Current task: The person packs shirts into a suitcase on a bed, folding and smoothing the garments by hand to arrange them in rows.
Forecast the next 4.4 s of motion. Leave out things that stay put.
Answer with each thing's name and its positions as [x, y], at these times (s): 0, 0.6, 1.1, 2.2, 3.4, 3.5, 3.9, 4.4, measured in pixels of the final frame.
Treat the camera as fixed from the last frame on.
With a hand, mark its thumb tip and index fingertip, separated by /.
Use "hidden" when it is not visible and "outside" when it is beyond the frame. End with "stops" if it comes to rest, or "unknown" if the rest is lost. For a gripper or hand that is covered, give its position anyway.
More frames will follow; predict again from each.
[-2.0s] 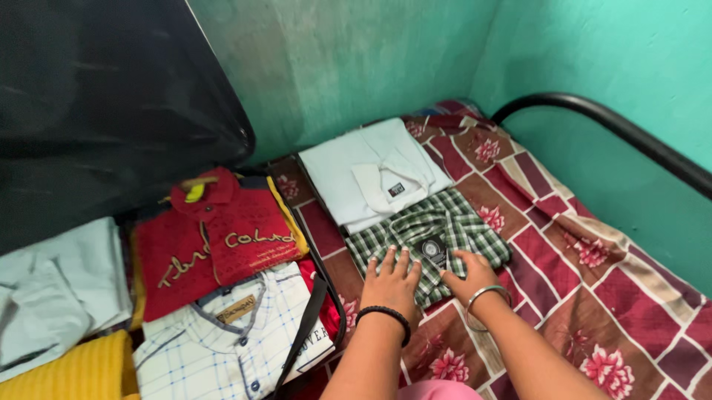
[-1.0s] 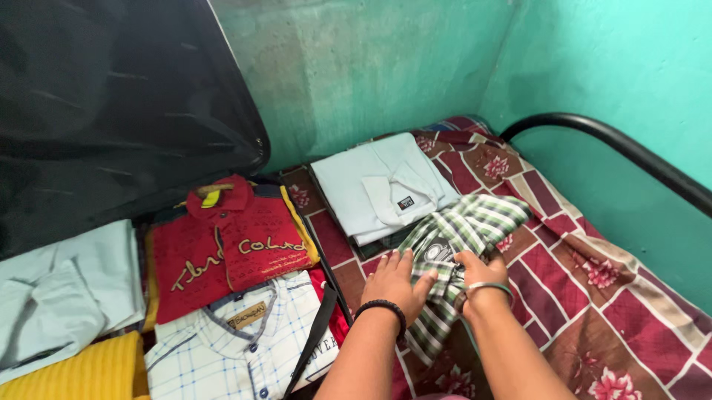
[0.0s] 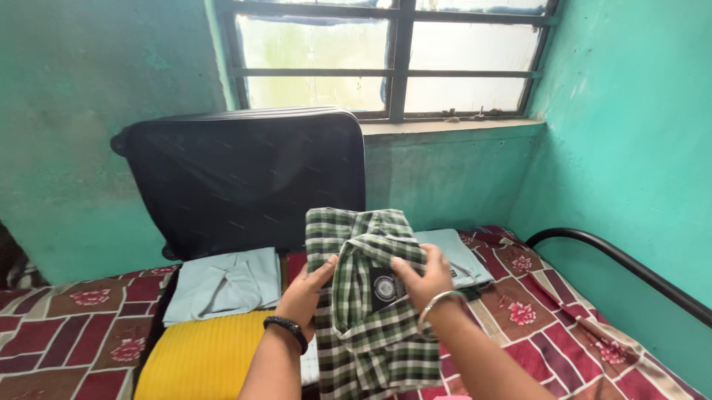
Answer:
green plaid shirt: [370, 300] [325, 308] [314, 317] [328, 322] [321, 327] [322, 324] stops
left hand: [335, 256]/[337, 255] [307, 259]/[306, 250] [286, 272]/[288, 263] [256, 299]/[237, 291] [334, 318]/[329, 295] [332, 313]/[327, 290] [333, 300]/[329, 289] [338, 307]/[336, 301]
right hand: [396, 262]/[426, 241] [319, 288]/[366, 244] [342, 291]/[334, 279] [410, 286]/[408, 279] [377, 282]/[383, 269] [372, 280]/[379, 261] [361, 283]/[368, 279] [377, 272]/[374, 267]

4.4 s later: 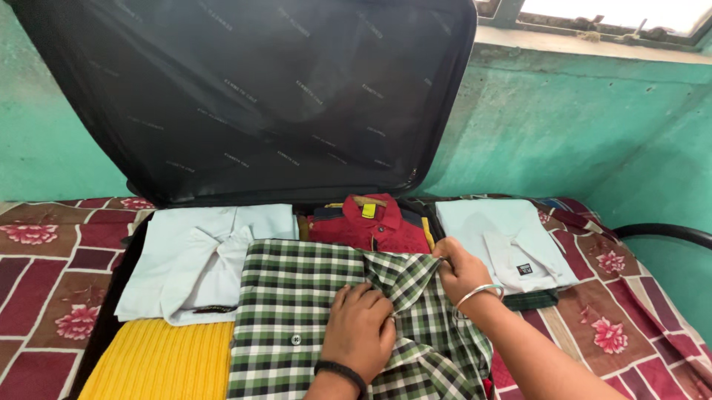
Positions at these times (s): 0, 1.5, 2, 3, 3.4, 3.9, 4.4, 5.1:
green plaid shirt: [358, 324] [353, 327] [355, 328] [353, 334] [348, 339] [354, 343] [347, 341] [353, 343]
left hand: [392, 319]/[389, 308] [331, 300]/[330, 278] [328, 305]/[328, 275] [377, 306]/[364, 278] [412, 356]/[408, 341] [391, 356]/[390, 317] [405, 360]/[392, 316] [374, 344]/[349, 317]
right hand: [444, 262]/[440, 253] [370, 314]/[366, 293] [370, 327]/[370, 299] [437, 284]/[436, 266] [449, 340]/[445, 332] [435, 363]/[430, 338] [448, 336]/[445, 315] [467, 324]/[465, 308]

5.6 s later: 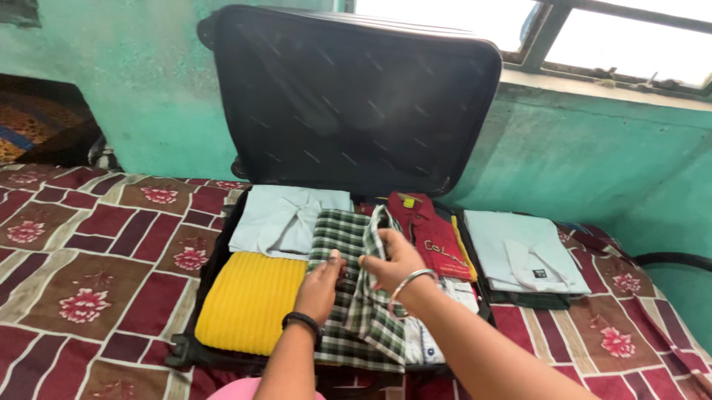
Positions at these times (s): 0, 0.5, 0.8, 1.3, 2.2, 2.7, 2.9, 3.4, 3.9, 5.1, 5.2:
green plaid shirt: [354, 287] [371, 286] [390, 294] [390, 289] [323, 285] [338, 286] [340, 284] [338, 285] [336, 281] [329, 284] [328, 283]
left hand: [335, 256]/[347, 266] [342, 248]/[372, 255] [360, 261]/[355, 263] [340, 249]/[339, 249] [240, 256]/[229, 255] [251, 273]/[238, 246] [262, 279]/[245, 249] [261, 294]/[244, 254] [245, 345]/[242, 267] [225, 332]/[235, 293] [227, 331]/[240, 292]
right hand: [361, 259]/[372, 236] [446, 253]/[441, 237] [513, 288]/[517, 278] [381, 293]/[405, 283] [288, 260]/[286, 254] [350, 274]/[362, 274] [348, 265]/[361, 270] [342, 268]/[374, 262] [342, 273]/[369, 269] [343, 265]/[344, 256] [342, 263]/[342, 254]

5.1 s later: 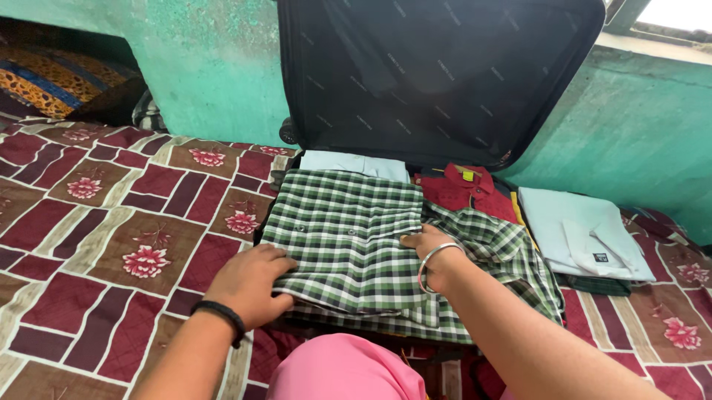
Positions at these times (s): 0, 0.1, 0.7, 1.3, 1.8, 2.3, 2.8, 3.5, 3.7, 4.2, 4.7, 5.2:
green plaid shirt: [400, 258] [400, 257] [402, 253] [400, 257] [394, 257] [396, 254] [396, 260] [384, 259] [382, 259] [383, 254] [381, 263] [375, 259]
left hand: [288, 299]/[295, 260] [290, 298]/[301, 260] [308, 313]/[314, 258] [297, 238]/[268, 214] [268, 216]/[258, 208] [307, 199]/[311, 201] [321, 222]/[304, 208] [271, 205]/[263, 210] [264, 201]/[256, 208] [282, 221]/[270, 209] [333, 219]/[322, 202] [343, 238]/[318, 205]
right hand: [402, 238]/[401, 229] [401, 236]/[399, 227] [405, 245]/[423, 232] [389, 231]/[391, 228] [359, 212]/[377, 211] [353, 217]/[357, 215] [400, 187]/[409, 205] [361, 179]/[369, 187] [375, 190]/[390, 183] [319, 244]/[331, 206] [357, 197]/[374, 179] [367, 190]/[369, 170]

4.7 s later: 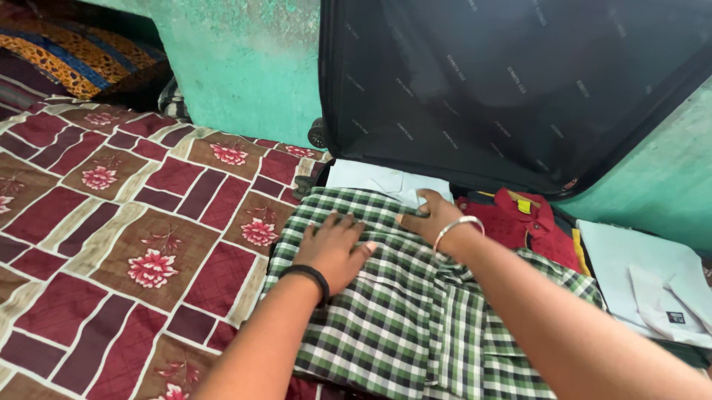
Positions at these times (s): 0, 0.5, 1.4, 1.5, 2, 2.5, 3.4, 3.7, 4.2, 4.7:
green plaid shirt: [423, 302] [419, 301] [496, 313] [508, 321] [515, 324] [504, 320] [503, 321] [504, 322] [512, 330] [511, 323]
left hand: [373, 246]/[360, 222] [384, 273]/[356, 226] [416, 209]/[403, 190] [452, 217]/[434, 195] [510, 277]/[500, 261] [446, 266]/[440, 237] [444, 292]/[443, 249] [444, 295]/[444, 251] [446, 271]/[416, 234] [457, 276]/[423, 232]
right hand: [401, 220]/[421, 198] [415, 215]/[419, 190] [440, 257]/[430, 253] [481, 241]/[442, 245] [511, 250]/[475, 264] [479, 261]/[486, 263] [477, 287]/[514, 248] [456, 270]/[478, 230] [473, 305]/[493, 264] [517, 321]/[526, 292]

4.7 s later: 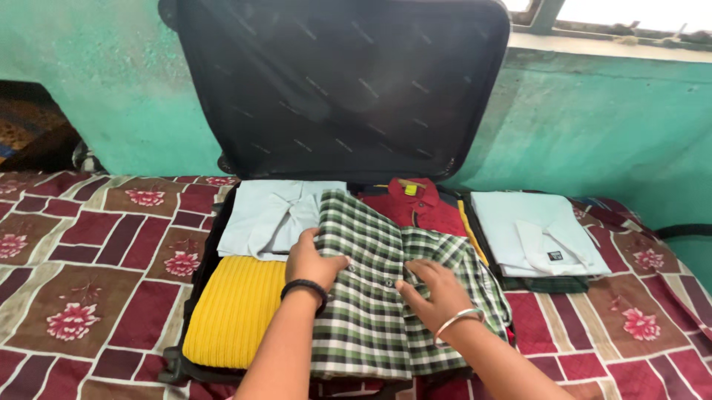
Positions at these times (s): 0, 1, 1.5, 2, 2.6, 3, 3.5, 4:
green plaid shirt: [398, 289] [456, 290] [464, 262] [445, 259] [429, 289] stops
left hand: [347, 259]/[317, 229] [432, 273]/[399, 270] [480, 248]/[463, 232] [453, 283]/[463, 265] [394, 286]/[382, 264] [368, 293]/[348, 280] [360, 296]/[352, 288] [359, 298]/[351, 292]
right hand: [400, 285]/[411, 261] [483, 288]/[492, 284] [492, 272]/[491, 266] [572, 242]/[495, 248] [514, 281]/[503, 290] [492, 295]/[494, 289] [497, 264]/[486, 270] [480, 237]/[454, 246]

